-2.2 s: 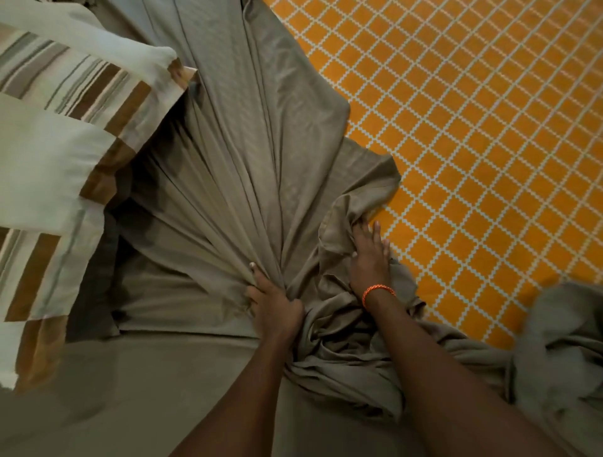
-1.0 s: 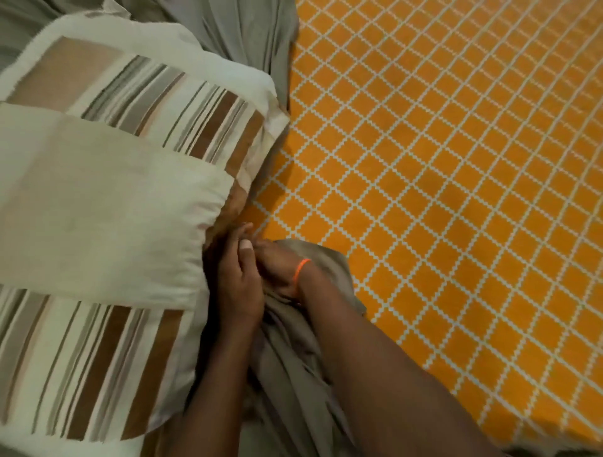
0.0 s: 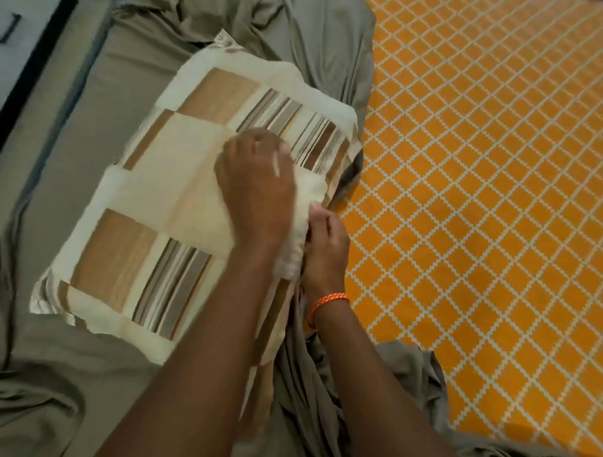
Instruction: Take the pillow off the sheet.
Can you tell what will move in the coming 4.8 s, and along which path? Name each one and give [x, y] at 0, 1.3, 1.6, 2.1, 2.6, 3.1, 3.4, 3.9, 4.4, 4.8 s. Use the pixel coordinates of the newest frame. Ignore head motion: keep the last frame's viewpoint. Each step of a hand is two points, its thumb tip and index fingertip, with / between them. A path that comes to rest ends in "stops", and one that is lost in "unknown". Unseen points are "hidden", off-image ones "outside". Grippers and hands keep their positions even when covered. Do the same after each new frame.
grey-olive bed sheet: [301, 386] [301, 386] [301, 386] [301, 386] [301, 386] [301, 386] [301, 386] [301, 386] [208, 248] [167, 252]
cream and brown patterned pillow: [203, 193] [453, 220] [391, 100] stops
plain grey-olive pillow: [222, 227] [222, 227] [222, 227] [199, 205] [197, 205] [263, 173] [420, 181] [443, 212] stops
left hand: [279, 146]/[277, 145] [473, 178]/[490, 179] [349, 215]/[360, 218] [214, 239]/[160, 229] [144, 211]/[151, 215] [262, 121]/[268, 150] [545, 139]/[521, 149] [465, 219]/[475, 203] [289, 248]/[275, 214] [255, 286]/[253, 289]
right hand: [314, 205]/[307, 213] [533, 232]/[564, 205] [389, 238]/[385, 226] [229, 232]/[271, 225] [195, 222]/[217, 212] [325, 161]/[338, 144] [553, 167]/[577, 143] [510, 221]/[515, 185] [315, 210]/[335, 180] [248, 206]/[272, 177]

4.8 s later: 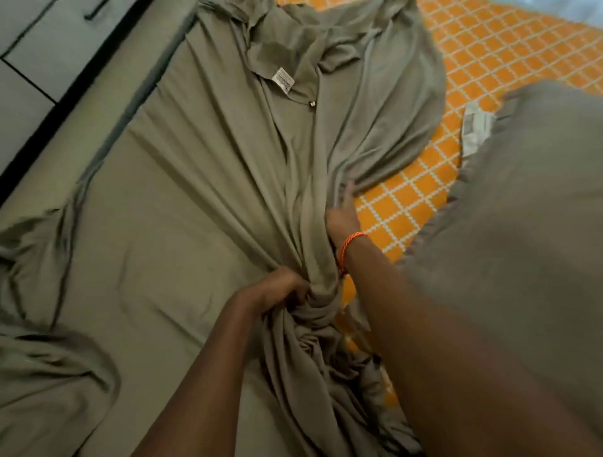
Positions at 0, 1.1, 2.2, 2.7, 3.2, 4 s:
grey-olive bed sheet: [236, 245] [151, 307] [112, 392] outside [256, 402] [256, 402]
plain grey-olive pillow: [528, 254] [528, 254] [528, 254] [528, 254] [528, 254] [530, 231]
left hand: [311, 295]/[310, 298] [282, 305]/[294, 317] [215, 290]/[218, 275] [325, 352]/[310, 354] [400, 320]/[383, 314] [511, 238]/[477, 226]
right hand: [311, 210]/[337, 185] [257, 257]/[264, 265] [220, 288]/[219, 291] [321, 355]/[318, 370] [481, 355]/[461, 339] outside

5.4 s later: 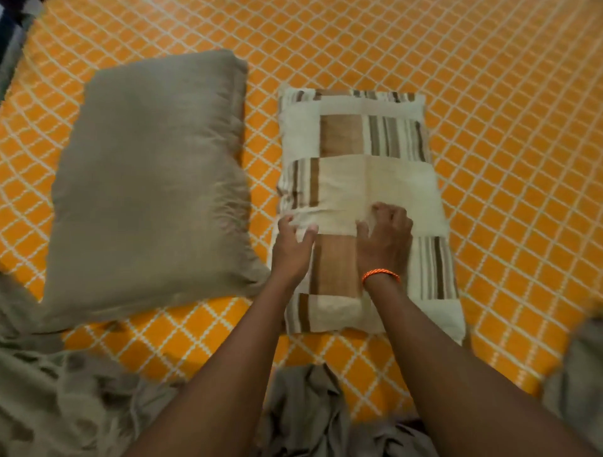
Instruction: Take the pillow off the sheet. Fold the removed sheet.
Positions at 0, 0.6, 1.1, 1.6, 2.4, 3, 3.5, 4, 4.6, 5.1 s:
grey-olive bed sheet: [113, 410] [113, 410] [113, 410] [113, 410] [113, 410] [113, 410] outside outside outside outside
cream and brown patterned pillow: [363, 203] [354, 200] [189, 143] [209, 152] stops
left hand: [315, 225]/[294, 214] [335, 201]/[312, 181] [153, 187]/[109, 160] [147, 259]/[148, 242] [385, 394]/[398, 390] outside [600, 425]/[593, 410] outside outside unknown
right hand: [359, 222]/[377, 206] [393, 211]/[416, 204] [222, 183]/[234, 165] [202, 249]/[210, 210] [404, 392]/[396, 375] outside outside outside outside outside

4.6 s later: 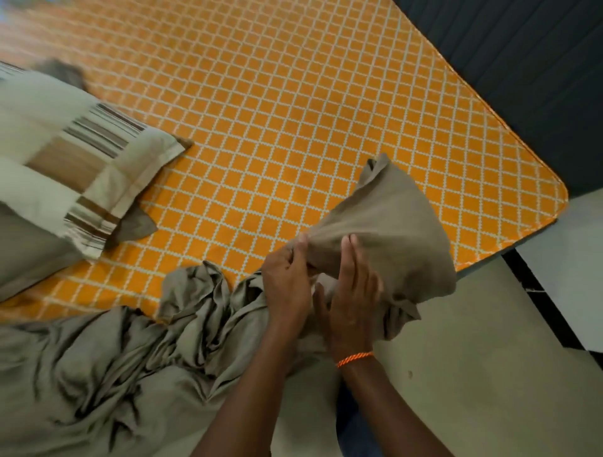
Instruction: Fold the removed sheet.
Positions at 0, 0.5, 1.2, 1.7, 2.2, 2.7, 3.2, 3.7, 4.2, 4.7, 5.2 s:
grey-olive bed sheet: [245, 330] [24, 440] outside hidden outside outside outside outside outside outside outside
left hand: [300, 232]/[305, 266] [68, 307]/[117, 362] unknown
right hand: [317, 279]/[352, 242] [196, 320]/[228, 281] outside outside outside outside outside outside outside outside outside

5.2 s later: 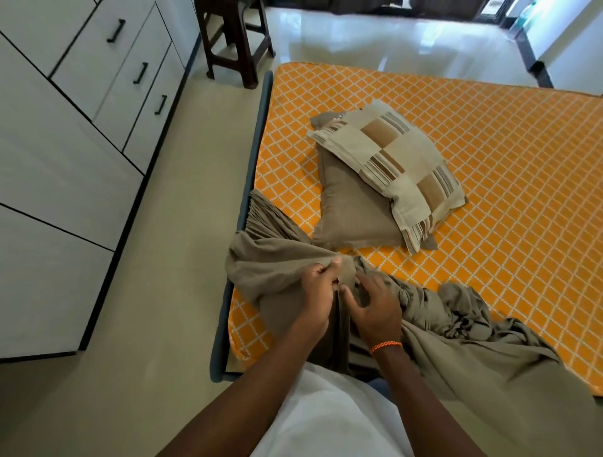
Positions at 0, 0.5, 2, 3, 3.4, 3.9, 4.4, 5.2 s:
grey-olive bed sheet: [358, 306] [361, 314] [379, 318] [382, 320] [378, 320] stops
left hand: [339, 257]/[341, 268] [365, 268]/[355, 289] [391, 247]/[393, 264] [366, 262]/[365, 260] [335, 252]/[335, 256] [374, 263]/[382, 265] [371, 269]/[372, 275] [372, 279]/[374, 282]
right hand: [346, 286]/[354, 275] [359, 277]/[365, 280] [426, 276]/[429, 253] [382, 276]/[377, 289] [373, 275]/[376, 259] [388, 279]/[394, 245] [397, 279]/[396, 261] [378, 290]/[377, 272]

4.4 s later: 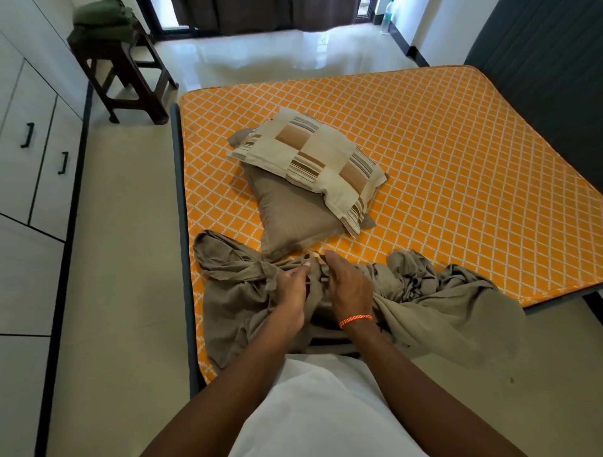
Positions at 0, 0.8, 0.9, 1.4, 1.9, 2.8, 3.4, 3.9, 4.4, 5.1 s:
grey-olive bed sheet: [330, 306] [329, 305] [329, 307] [328, 308] [330, 311] [331, 298] [370, 292] [475, 286] [539, 278] [549, 265]
left hand: [312, 263]/[316, 268] [316, 272]/[320, 274] [315, 272]/[320, 273] [305, 272]/[319, 272] [316, 263]/[317, 270] [314, 224]/[320, 241] [398, 166]/[397, 187] [552, 118]/[548, 143] outside outside
right hand: [333, 265]/[328, 248] [322, 280]/[317, 264] [323, 290]/[316, 267] [323, 286]/[310, 269] [322, 286]/[310, 269] [330, 267]/[331, 269] [410, 238]/[403, 241] [519, 240]/[509, 239] [564, 258]/[551, 252] [551, 219]/[558, 237]

